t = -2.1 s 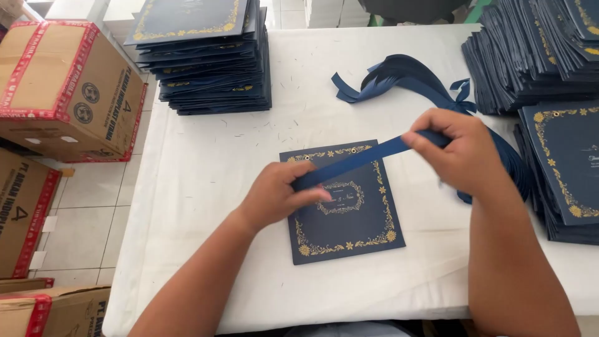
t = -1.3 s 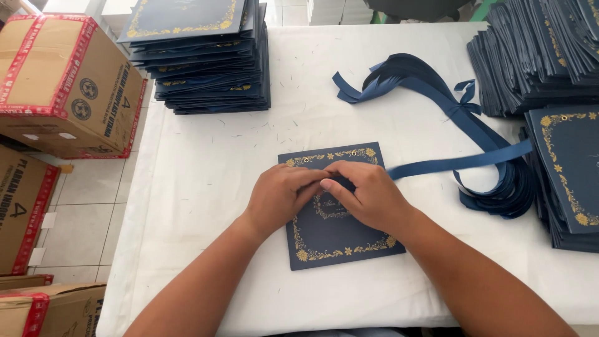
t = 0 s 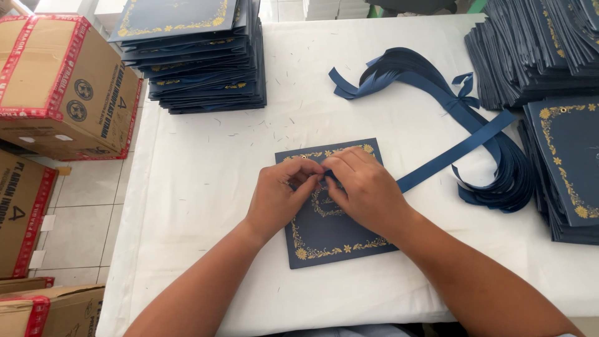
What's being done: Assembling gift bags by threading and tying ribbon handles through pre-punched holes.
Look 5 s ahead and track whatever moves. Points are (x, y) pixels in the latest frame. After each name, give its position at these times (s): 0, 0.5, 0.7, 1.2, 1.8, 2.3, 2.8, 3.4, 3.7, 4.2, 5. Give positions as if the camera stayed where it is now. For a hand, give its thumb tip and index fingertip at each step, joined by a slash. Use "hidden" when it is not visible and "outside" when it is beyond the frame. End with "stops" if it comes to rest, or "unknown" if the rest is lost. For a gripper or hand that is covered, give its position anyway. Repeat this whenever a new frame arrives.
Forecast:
single navy satin ribbon: (410, 181) (417, 177) (414, 180) (420, 172) stops
left hand: (318, 179)/(323, 171) (320, 178)/(327, 181) (321, 179)/(326, 182) (306, 161)/(315, 154) (322, 173)/(324, 168) (321, 176)/(322, 169) (322, 175)/(322, 171) (316, 178)/(321, 173) (315, 181)/(321, 175) (316, 181)/(321, 177) (320, 176)/(323, 176)
right hand: (327, 176)/(323, 164) (341, 167)/(327, 169) (332, 174)/(326, 170) (332, 172)/(334, 166) (332, 173)/(329, 173) (331, 175)/(326, 175) (331, 175)/(326, 170) (328, 175)/(323, 174) (327, 178)/(324, 178) (327, 176)/(325, 178) (326, 171)/(325, 172)

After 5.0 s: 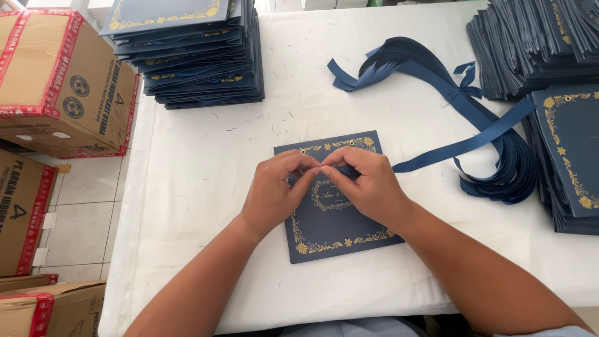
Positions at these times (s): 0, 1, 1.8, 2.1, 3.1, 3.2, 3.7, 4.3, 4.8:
navy gift bag with gold floral border: (338, 196) (337, 198) (359, 210) (347, 213) (340, 229) stops
single navy satin ribbon: (423, 160) (434, 153) (433, 152) (442, 146) (432, 144) stops
left hand: (318, 170)/(321, 169) (312, 183)/(307, 143) (301, 184)/(312, 141) (302, 172)/(305, 157) (317, 179)/(320, 167) (320, 180)/(322, 168) (320, 182)/(321, 170) (317, 181)/(319, 168) (317, 177)/(319, 164)
right hand: (324, 164)/(323, 165) (335, 157)/(338, 161) (321, 175)/(327, 178) (341, 156)/(346, 159) (323, 172)/(328, 173) (321, 172)/(328, 175) (321, 173)/(327, 175) (325, 174)/(328, 177) (319, 179)/(316, 161)

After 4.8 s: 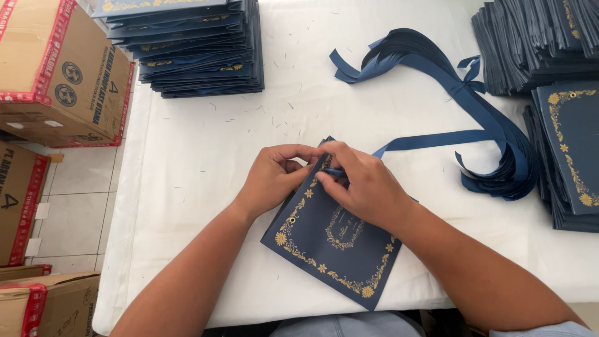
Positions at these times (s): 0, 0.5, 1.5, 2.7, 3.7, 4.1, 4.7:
navy gift bag with gold floral border: (344, 224) (353, 226) (354, 221) (342, 203) (368, 206) stops
single navy satin ribbon: (434, 140) (440, 138) (420, 141) (307, 208) (322, 160) (322, 177) (387, 180)
left hand: (319, 171)/(321, 157) (315, 167)/(319, 151) (308, 162)/(325, 142) (327, 161)/(318, 189) (317, 184)/(309, 176) (309, 176)/(308, 168) (331, 194)/(327, 186)
right hand: (321, 172)/(319, 154) (335, 157)/(324, 148) (332, 144)/(331, 146) (338, 215)/(308, 196) (344, 156)/(332, 149) (333, 180)/(337, 191) (314, 191)/(312, 179)

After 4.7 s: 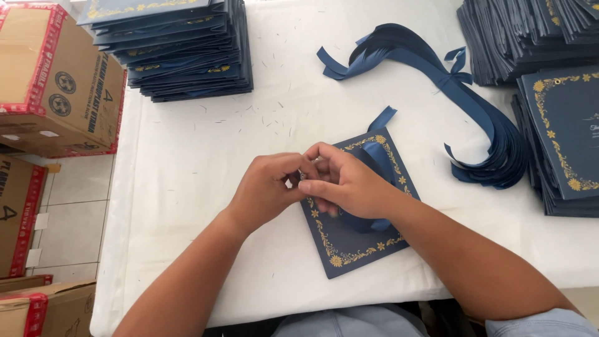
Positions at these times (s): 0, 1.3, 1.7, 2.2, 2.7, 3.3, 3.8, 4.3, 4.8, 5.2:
single navy satin ribbon: (374, 173) (388, 166) (369, 211) (374, 216) (382, 169) (362, 213) (381, 208) (375, 162) (382, 170) (384, 168)
left hand: (321, 190)/(316, 182) (304, 154)/(300, 142) (311, 169)/(312, 154) (315, 171)/(314, 162) (308, 159)/(306, 156) (309, 155)/(308, 159) (311, 182)/(306, 152) (297, 174)/(312, 174) (302, 186)/(306, 177) (305, 187)/(308, 173)
right hand: (303, 187)/(301, 176) (314, 159)/(310, 160) (318, 165)/(315, 170) (315, 168)/(314, 172) (314, 163)/(313, 171) (317, 160)/(317, 160) (332, 155)/(337, 157) (318, 179)/(322, 181) (314, 184)/(319, 186) (317, 183)/(321, 186)

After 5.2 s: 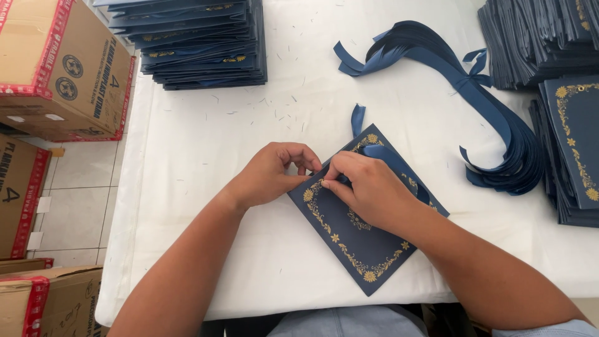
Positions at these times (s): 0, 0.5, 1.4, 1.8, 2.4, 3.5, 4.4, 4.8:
navy gift bag with gold floral border: (369, 207) (368, 210) (364, 225) (361, 223) (358, 235) (350, 247) (343, 241) (341, 241)
single navy satin ribbon: (401, 168) (398, 169) (323, 204) (337, 209) (349, 211) (336, 198) (330, 183) (331, 185)
left hand: (317, 184)/(321, 170) (318, 186)/(320, 175) (245, 126)/(249, 124) (304, 158)/(295, 158) (360, 239)/(345, 171) (312, 157)/(291, 166) (295, 135)/(292, 143) (318, 133)/(293, 132)
right hand: (330, 180)/(334, 184) (326, 184)/(327, 183) (326, 185)/(329, 178) (370, 124)/(378, 134) (351, 142)/(358, 150) (338, 151)/(344, 155) (343, 131)/(346, 138) (330, 138)/(344, 148)

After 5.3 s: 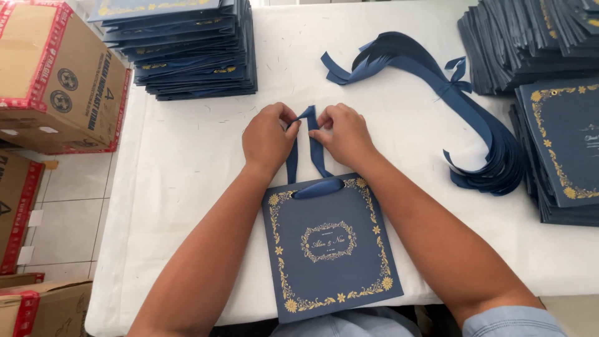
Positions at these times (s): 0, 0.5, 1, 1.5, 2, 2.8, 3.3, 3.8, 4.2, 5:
left hand: (297, 124)/(292, 119) (306, 115)/(303, 108) (322, 121)/(321, 100) (317, 105)/(317, 95) (305, 106)/(305, 105) (303, 114)/(310, 108) (311, 147)/(311, 127) (314, 127)/(309, 120) (319, 139)/(316, 126) (290, 96)/(290, 104)
right hand: (313, 134)/(321, 127) (310, 113)/(313, 116) (320, 106)/(314, 105) (313, 105)/(309, 107) (317, 108)/(310, 117) (309, 119)/(307, 119) (308, 140)/(308, 138) (309, 133)/(305, 131) (307, 139)/(307, 136) (303, 131)/(311, 125)

